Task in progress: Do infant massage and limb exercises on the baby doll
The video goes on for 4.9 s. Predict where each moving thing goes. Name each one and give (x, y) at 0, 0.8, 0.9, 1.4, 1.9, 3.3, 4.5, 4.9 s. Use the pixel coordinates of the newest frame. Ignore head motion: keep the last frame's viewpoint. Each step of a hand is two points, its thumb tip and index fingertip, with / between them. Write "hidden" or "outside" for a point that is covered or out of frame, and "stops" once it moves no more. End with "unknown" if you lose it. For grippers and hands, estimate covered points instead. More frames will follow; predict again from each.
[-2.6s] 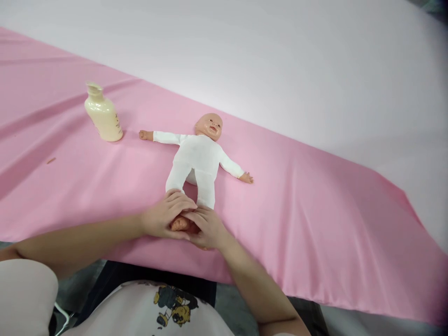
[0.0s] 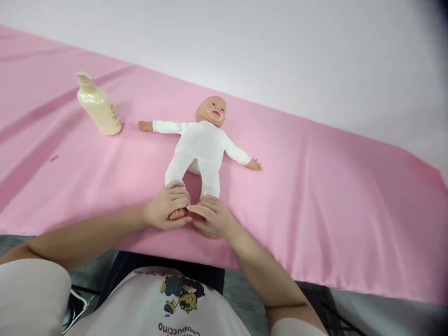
left hand: (191, 218)/(188, 213) (191, 219)/(190, 218) (191, 218)/(190, 219) (196, 220)/(195, 210) (192, 216)/(191, 207) (189, 224)/(192, 207) (193, 226)/(187, 229) (192, 223)/(194, 225)
right hand: (188, 216)/(185, 208) (191, 216)/(191, 209) (188, 217)/(190, 210) (189, 216)/(188, 204) (190, 215)/(184, 208) (187, 216)/(191, 219) (200, 192)/(212, 172) (207, 189)/(222, 169)

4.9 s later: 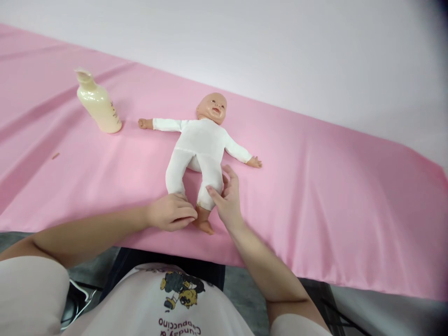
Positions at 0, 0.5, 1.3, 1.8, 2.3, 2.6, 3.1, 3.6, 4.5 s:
left hand: (193, 220)/(195, 222) (195, 233)/(206, 206) (191, 225)/(203, 197) (191, 209)/(199, 201) (193, 214)/(198, 208) (193, 214)/(196, 212) (195, 218)/(193, 219) (194, 228)/(196, 225) (191, 209)/(198, 211)
right hand: (207, 186)/(222, 166) (221, 185)/(227, 171) (191, 211)/(199, 189) (189, 216)/(196, 204) (195, 220)/(198, 211) (189, 225)/(197, 212) (197, 224)/(198, 217) (199, 240)/(199, 207) (189, 217)/(200, 208)

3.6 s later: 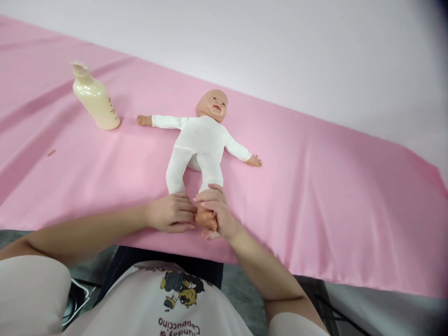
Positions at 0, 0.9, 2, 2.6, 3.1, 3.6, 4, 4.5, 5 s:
left hand: (194, 227)/(196, 224) (191, 208)/(197, 210) (192, 215)/(189, 220) (192, 218)/(187, 222) (193, 219)/(193, 218) (196, 226)/(194, 219) (196, 222)/(196, 219) (196, 220)/(194, 220) (199, 221)/(188, 218)
right hand: (199, 239)/(199, 207) (188, 216)/(200, 207) (189, 223)/(193, 212) (191, 228)/(193, 216) (197, 221)/(201, 218) (190, 221)/(197, 217) (195, 217)/(199, 218) (218, 203)/(200, 213) (209, 196)/(192, 198)

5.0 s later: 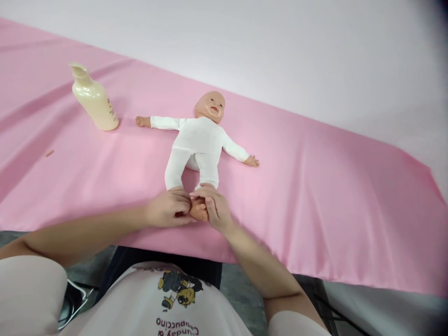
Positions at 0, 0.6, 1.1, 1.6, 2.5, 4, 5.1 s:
left hand: (197, 220)/(186, 218) (195, 221)/(186, 212) (194, 207)/(186, 211) (191, 206)/(191, 208) (184, 204)/(197, 203) (193, 228)/(191, 224) (193, 223)/(190, 224)
right hand: (207, 195)/(190, 198) (209, 200)/(196, 195) (194, 206)/(187, 202) (201, 190)/(204, 174) (188, 210)/(196, 203) (189, 225)/(191, 216) (201, 214)/(194, 218)

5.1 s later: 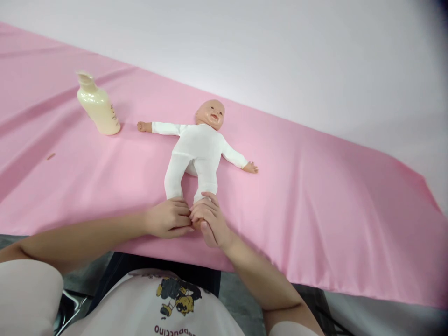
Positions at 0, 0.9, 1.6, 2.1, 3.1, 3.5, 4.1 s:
left hand: (192, 229)/(189, 229) (191, 224)/(195, 225) (193, 224)/(200, 213) (193, 230)/(201, 223) (191, 208)/(199, 209) (189, 108)/(190, 97) (205, 115)/(193, 120)
right hand: (200, 220)/(194, 224) (200, 220)/(186, 219) (197, 217)/(190, 206) (200, 208)/(187, 200) (202, 190)/(208, 167) (205, 192)/(202, 172) (201, 182)/(202, 172)

